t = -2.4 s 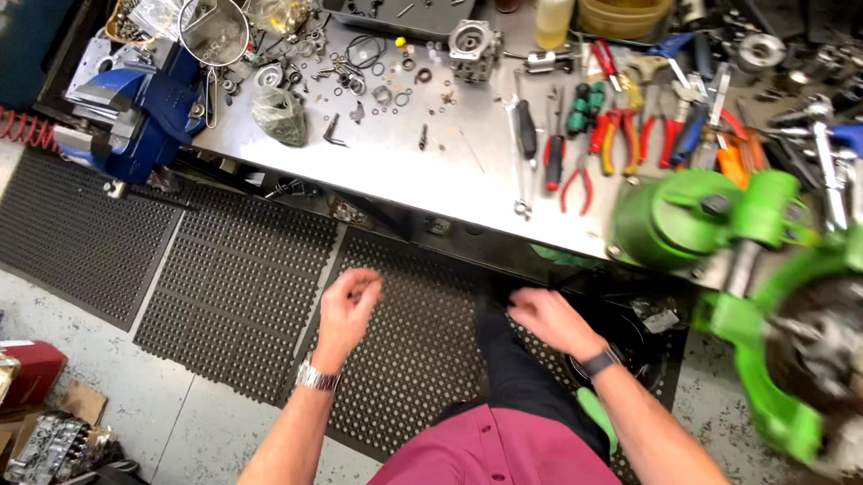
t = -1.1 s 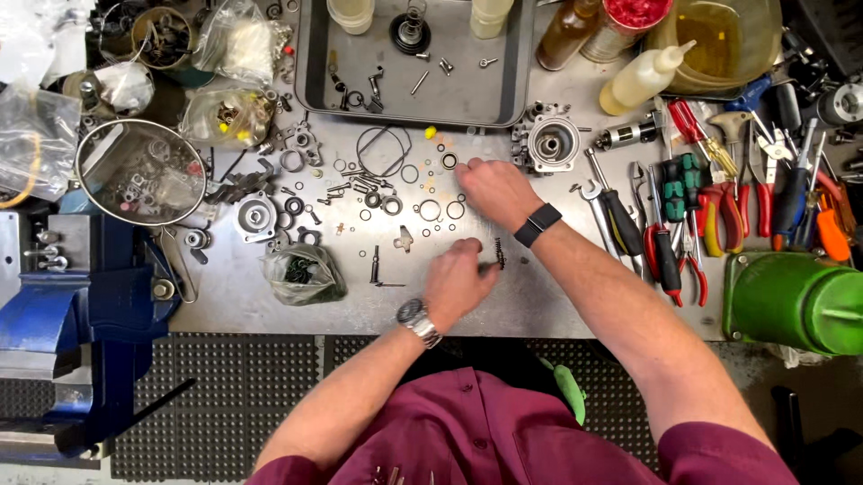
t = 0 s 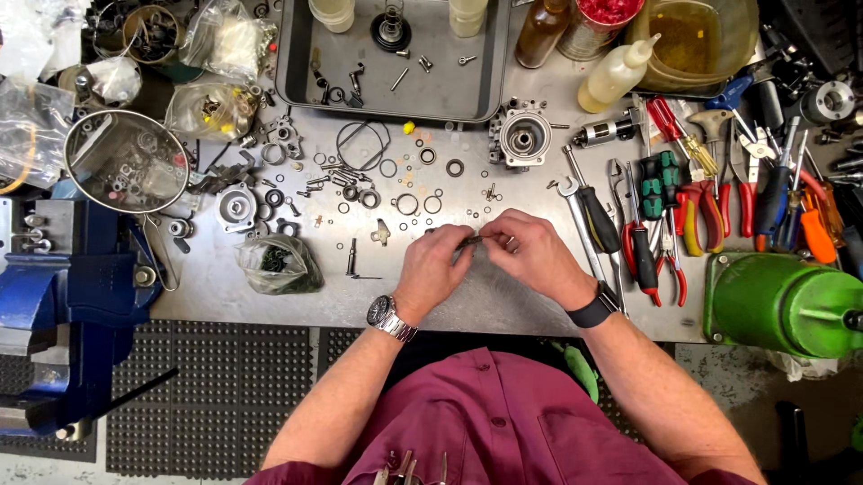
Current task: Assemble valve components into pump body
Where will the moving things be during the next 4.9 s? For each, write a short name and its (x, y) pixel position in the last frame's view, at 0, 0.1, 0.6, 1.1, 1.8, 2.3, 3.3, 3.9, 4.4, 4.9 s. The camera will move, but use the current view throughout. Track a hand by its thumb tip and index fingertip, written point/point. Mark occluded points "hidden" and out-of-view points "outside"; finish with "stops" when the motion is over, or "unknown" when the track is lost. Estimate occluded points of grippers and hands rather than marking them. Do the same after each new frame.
valve spindle with spring: (471, 240) (473, 239) (482, 237) (464, 242) (463, 258) (453, 264) (448, 265) (449, 265) (448, 266) (442, 271)
left hand: (471, 247)/(474, 235) (471, 246)/(476, 235) (480, 243)/(483, 234) (470, 246)/(472, 235) (470, 262)/(472, 252) (457, 266)/(460, 256) (455, 269)/(458, 257) stops
right hand: (488, 243)/(483, 236) (491, 241)/(481, 234) (499, 240)/(489, 233) (510, 255)/(502, 238) (489, 261)/(493, 254) (460, 267)/(463, 261) (494, 263)/(490, 256) (474, 267)/(477, 257) (450, 286)/(458, 282) (447, 284)/(455, 283)

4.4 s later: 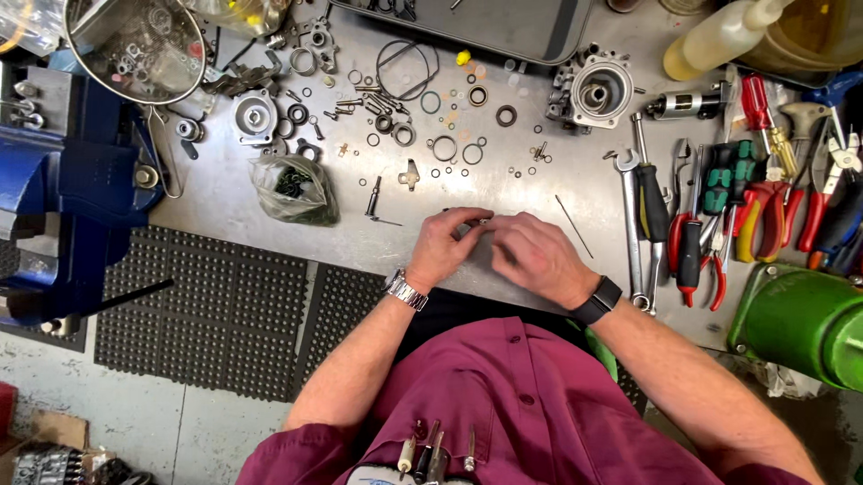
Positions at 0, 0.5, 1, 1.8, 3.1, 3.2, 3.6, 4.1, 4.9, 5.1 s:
valve spindle with spring: (477, 222) (471, 227) (472, 224) (476, 223) (491, 211) (492, 209) (494, 197) (497, 197) (498, 185) (498, 185)
left hand: (486, 226)/(491, 215) (484, 233)/(491, 218) (486, 224)/(492, 216) (487, 223)/(493, 215) (492, 204)/(498, 204) (493, 201)/(497, 200) (495, 190)/(500, 188) (499, 190)/(504, 187) (499, 182)/(505, 174) (501, 180)/(507, 173)
right hand: (483, 245)/(493, 242) (480, 242)/(488, 242) (487, 218)/(495, 218) (492, 217)/(495, 213) (502, 206)/(502, 203) (504, 202)/(504, 198) (505, 198)/(503, 191) (512, 192)/(510, 193) (505, 183)/(507, 184) (502, 180)/(504, 183)

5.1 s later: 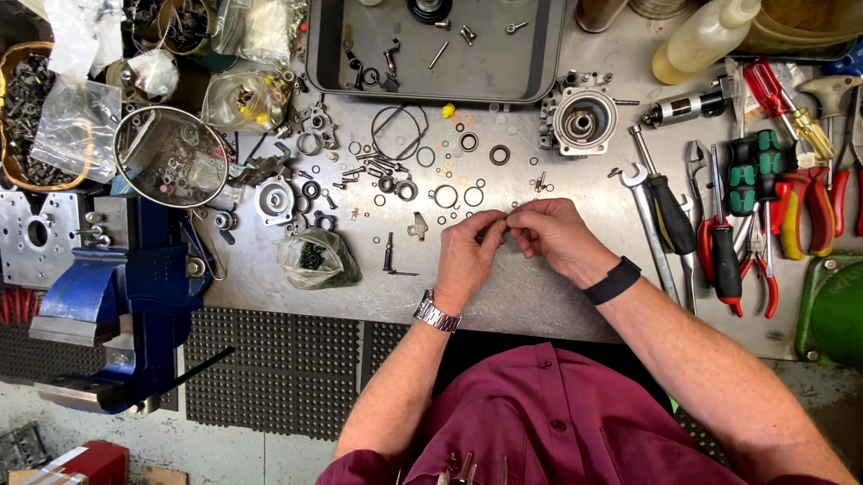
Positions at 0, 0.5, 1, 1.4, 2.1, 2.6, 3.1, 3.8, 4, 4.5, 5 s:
right hand: (504, 220)/(508, 223) (505, 250)/(509, 253) (505, 249)/(509, 250) (507, 247)/(510, 250) (503, 251)/(507, 256) (507, 248)/(511, 249) (505, 246)/(507, 244) (511, 242)/(511, 239) (510, 242)/(510, 240) (509, 239)/(506, 240) (503, 235)/(506, 237)

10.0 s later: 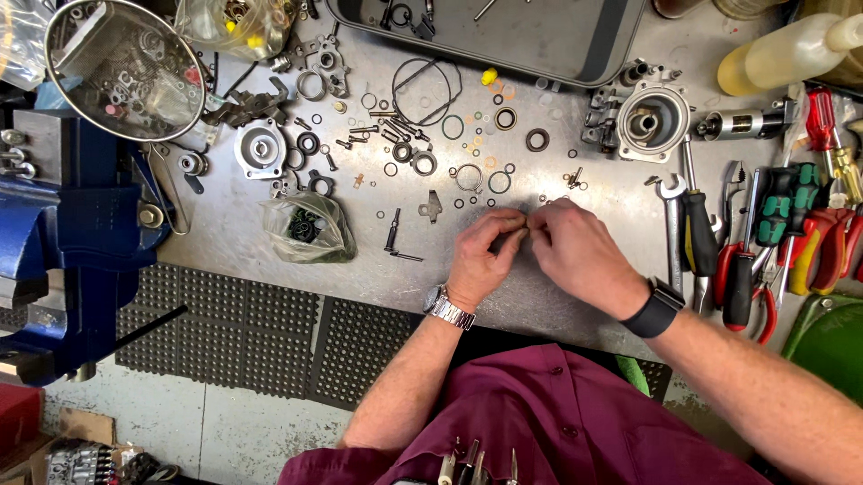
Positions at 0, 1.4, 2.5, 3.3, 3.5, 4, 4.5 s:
valve spindle with spring: (520, 226) (530, 228) (556, 244) (577, 248) (568, 246) (555, 235) (549, 231)
small red-handled screwdriver: hidden hidden hidden (836, 245) outside (835, 341) hidden
left hand: (526, 229)/(526, 224) (533, 226)/(533, 221) (557, 248)/(559, 238) (580, 251)/(584, 242) (571, 248)/(574, 239) (556, 240)/(558, 230) (550, 229)/(551, 223)
right hand: (538, 232)/(531, 230) (647, 281)/(653, 267) (828, 276)/(816, 274) (792, 274)/(800, 297) (850, 284)/(856, 289) (839, 305)/(839, 277) (571, 237)/(572, 265)

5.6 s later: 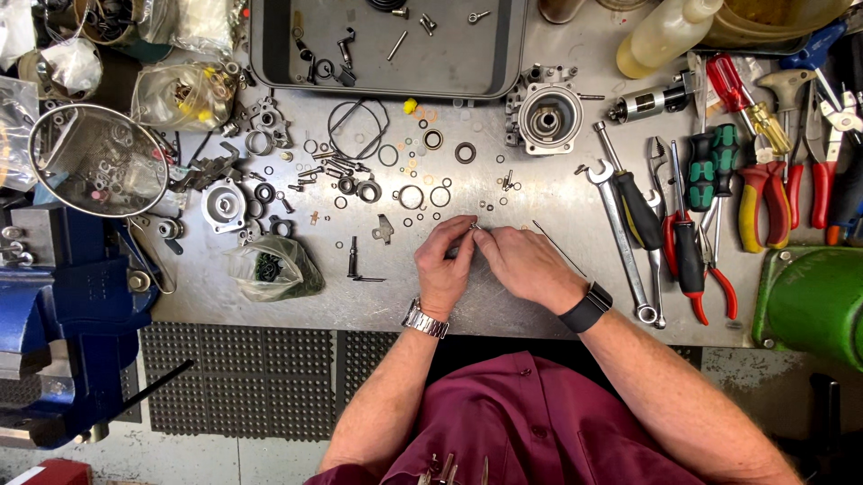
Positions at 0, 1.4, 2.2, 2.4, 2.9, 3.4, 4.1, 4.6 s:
valve spindle with spring: (471, 229) (469, 230) (505, 226) (520, 244) (483, 257) (402, 302) (440, 318) (510, 313)
dark metal shaft with thin lever: (353, 257) (353, 257) (353, 257) (353, 257) (353, 257) (353, 257) (364, 249) (424, 278)
left hand: (474, 230)/(473, 223) (471, 230)/(473, 223) (485, 223)/(484, 208) (495, 239)/(492, 223) (480, 262)/(458, 240) (396, 322)/(387, 291) (358, 268)/(351, 268) (438, 292)/(432, 264)
right hand: (475, 227)/(491, 260) (474, 229)/(494, 257) (520, 254)/(530, 220) (525, 260)/(526, 241) (497, 275)/(492, 256) (410, 312)/(411, 304) (450, 327)/(451, 318) (538, 334)/(551, 324)

